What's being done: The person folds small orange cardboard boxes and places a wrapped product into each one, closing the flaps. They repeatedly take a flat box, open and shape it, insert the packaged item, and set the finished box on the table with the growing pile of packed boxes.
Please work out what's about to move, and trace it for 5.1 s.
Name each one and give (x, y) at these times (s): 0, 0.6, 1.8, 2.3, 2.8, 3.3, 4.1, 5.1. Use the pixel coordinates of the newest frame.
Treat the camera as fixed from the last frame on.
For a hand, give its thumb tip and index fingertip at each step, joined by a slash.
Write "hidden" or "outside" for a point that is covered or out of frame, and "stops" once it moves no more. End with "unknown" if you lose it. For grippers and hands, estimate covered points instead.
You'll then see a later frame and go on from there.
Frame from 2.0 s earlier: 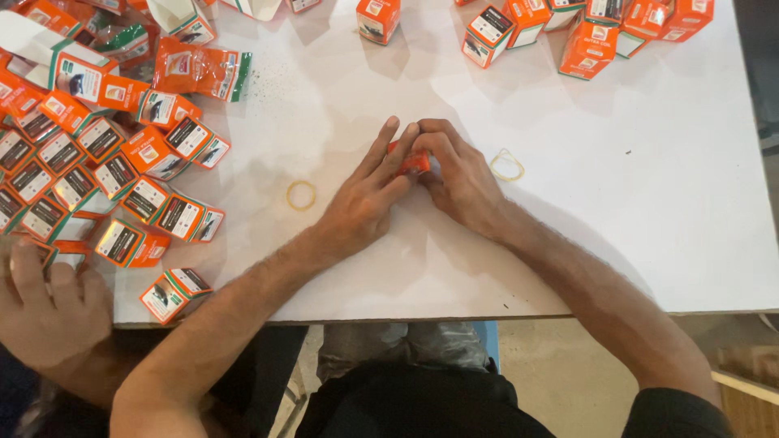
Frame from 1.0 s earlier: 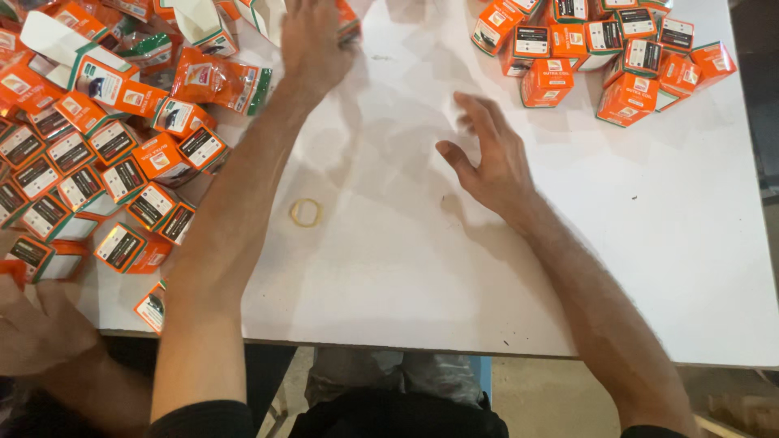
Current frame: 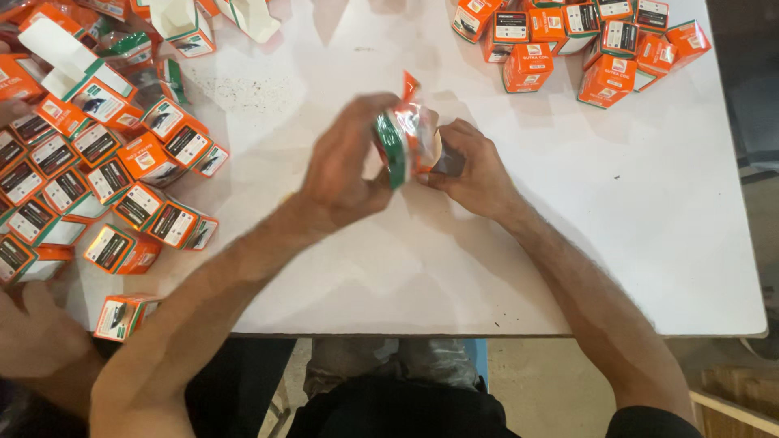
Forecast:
small orange cardboard box: (436, 151) (422, 151) (408, 159) (417, 154) (425, 160) (532, 65) (532, 65) hidden
bunch of small orange boxes: (152, 195) (152, 195) (152, 195) (152, 195) (152, 195) (153, 180) (309, 161) (533, 53)
left hand: (397, 145)/(388, 120) (424, 149)/(424, 141) (391, 135)/(389, 140) (404, 171)/(413, 141) (417, 177)/(416, 161) (144, 152)/(84, 129) (329, 167)/(288, 128) (498, 46)/(428, 0)
right hand: (421, 181)/(424, 141) (419, 184)/(425, 146) (417, 184)/(409, 144) (418, 175)/(437, 140) (425, 174)/(426, 138) (404, 170)/(419, 99) (328, 200)/(316, 132) (517, 129)/(614, 61)

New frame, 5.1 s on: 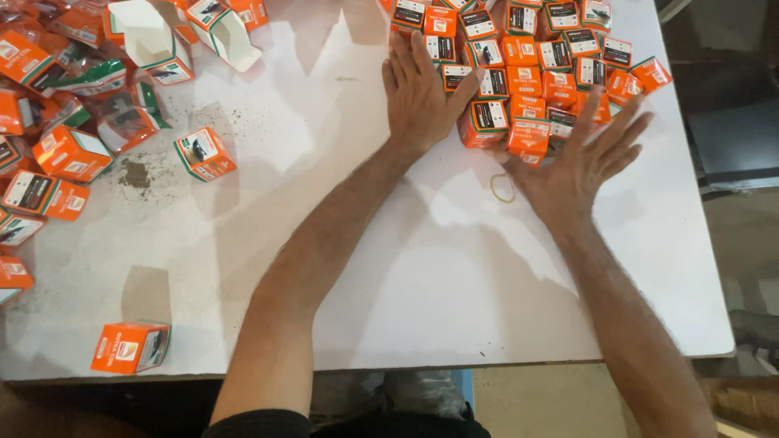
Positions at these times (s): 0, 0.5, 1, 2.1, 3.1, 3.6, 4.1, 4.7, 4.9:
bunch of small orange boxes: (511, 85) (527, 56) outside outside hidden hidden hidden hidden hidden
bunch of open orange boxes: hidden outside outside outside (246, 51) (334, 83) (359, 91) (396, 94) (405, 114)
left hand: (478, 77)/(410, 33) (475, 23)/outside outside unknown
right hand: (499, 158)/(587, 96) outside outside outside outside (309, 271)/(264, 222) (273, 226)/(232, 191) (354, 233)/(328, 178) (441, 256)/(505, 163)

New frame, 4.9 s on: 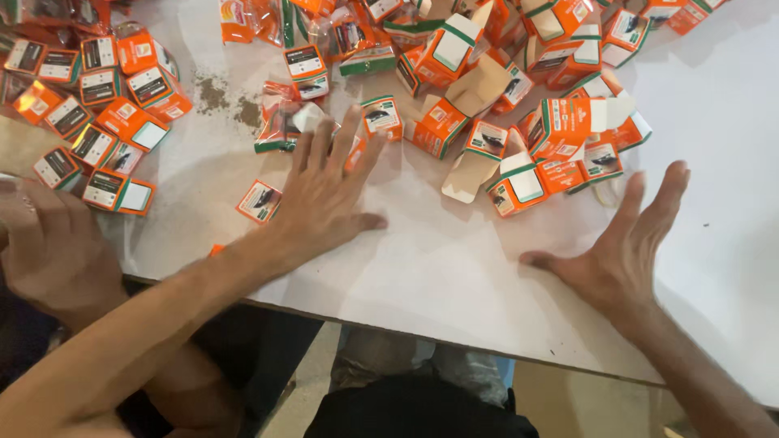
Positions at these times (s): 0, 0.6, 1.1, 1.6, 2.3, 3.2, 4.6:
small orange cardboard box: hidden (430, 149) (319, 152) (469, 186) (562, 252) (493, 178) (484, 186)
orange and green plastic packet: hidden (360, 36) (360, 36) (360, 36) (360, 36) (410, 131) (496, 176)
small orange cardboard box: (217, 251) (217, 251) (202, 190) (190, 140) (201, 150) stops

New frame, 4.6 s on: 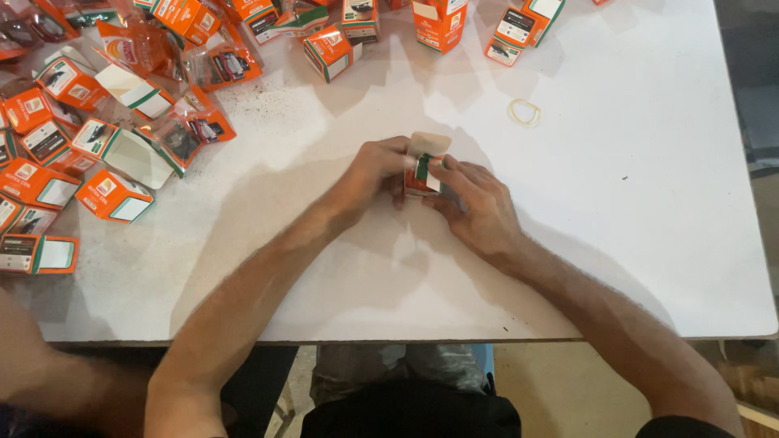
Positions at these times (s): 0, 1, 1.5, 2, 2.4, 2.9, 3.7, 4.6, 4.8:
small orange cardboard box: (422, 178) (428, 176) (489, 99) (640, 20) stops
small orange cardboard box: (439, 22) (439, 22) (439, 22) (459, 25) (450, 162) (432, 173) (435, 184) (432, 194) (430, 187)
orange and green plastic packet: (224, 63) (224, 63) (224, 63) (224, 63) (224, 63) (224, 63) hidden (422, 196) (419, 182)
small orange cardboard box: hidden hidden hidden (484, 64) (421, 44) stops
left hand: (416, 164)/(426, 163) (420, 192)/(419, 181) (424, 150)/(436, 114) (480, 47)/(461, 27) (385, 22)/outside (406, 175)/(413, 137) unknown
right hand: (431, 200)/(433, 162) (428, 200)/(438, 171) (472, 149)/(480, 114) (459, 151)/(507, 88) (455, 171)/(443, 133) (478, 165)/(435, 163) (431, 205)/(418, 161) (420, 215)/(423, 180) (420, 213)/(425, 171)

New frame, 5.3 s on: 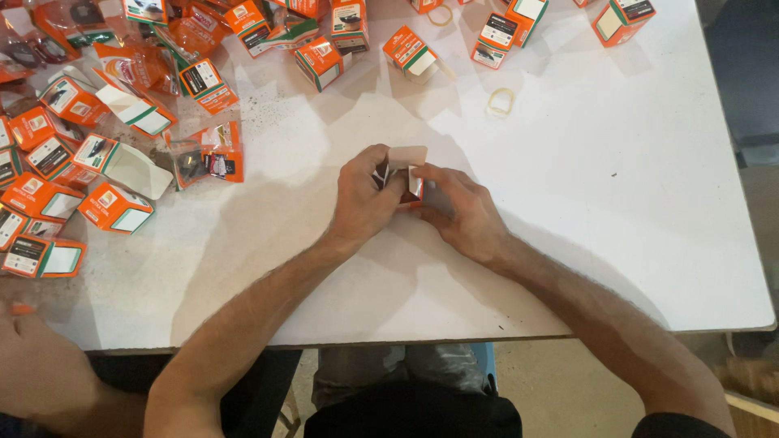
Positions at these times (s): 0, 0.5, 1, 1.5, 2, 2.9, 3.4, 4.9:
small orange cardboard box: (404, 183) (405, 187) (414, 188) (482, 110) (572, 26) stops
small orange cardboard box: (410, 52) (410, 52) (410, 52) (410, 52) (445, 150) (427, 180) (431, 185) (421, 182)
orange and green plastic packet: (284, 33) (284, 33) (284, 33) (284, 33) (284, 33) (310, 122) (416, 180) hidden
left hand: (399, 173)/(403, 166) (403, 178)/(409, 171) (416, 207)/(410, 189) (401, 145)/(416, 111) (417, 136)/(417, 114) (324, 131)/(311, 107) (403, 197)/(419, 162) (412, 179)/(421, 160)
right hand: (419, 213)/(421, 168) (415, 216)/(414, 184) (420, 211)/(434, 179) (461, 165)/(468, 120) (434, 179)/(453, 124) (420, 208)/(421, 168) (421, 212)/(420, 167) (425, 205)/(432, 167)

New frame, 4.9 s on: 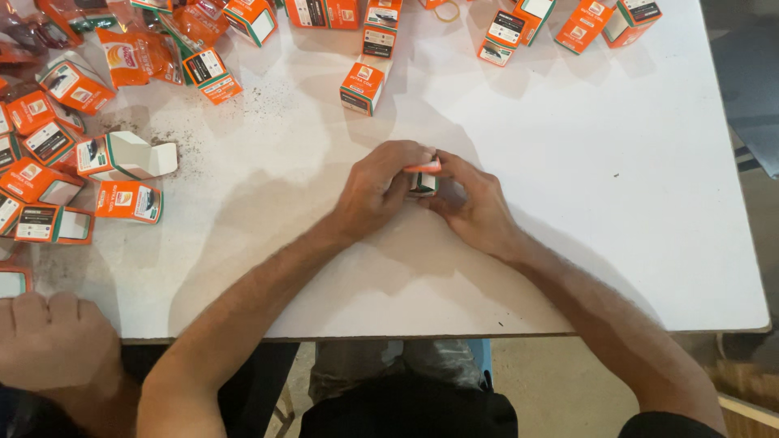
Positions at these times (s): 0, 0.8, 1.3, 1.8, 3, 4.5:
small orange cardboard box: (424, 176) (431, 157) (561, 40) stops
small orange cardboard box: (362, 88) (362, 88) (444, 143) (428, 165) (419, 171) (419, 178)
orange and green plastic packet: (200, 24) (200, 24) (200, 24) (237, 33) (418, 164) hidden
left hand: (414, 173)/(424, 154) (415, 190)/(415, 160) (434, 186)/(424, 155) (245, 49)/(239, 37) (418, 164)/(408, 142) (415, 212)/(417, 189)
right hand: (426, 200)/(435, 161) (445, 171)/(450, 150) (451, 157)/(434, 140) (420, 192)/(429, 148) (420, 200)/(432, 151) (426, 201)/(440, 164)

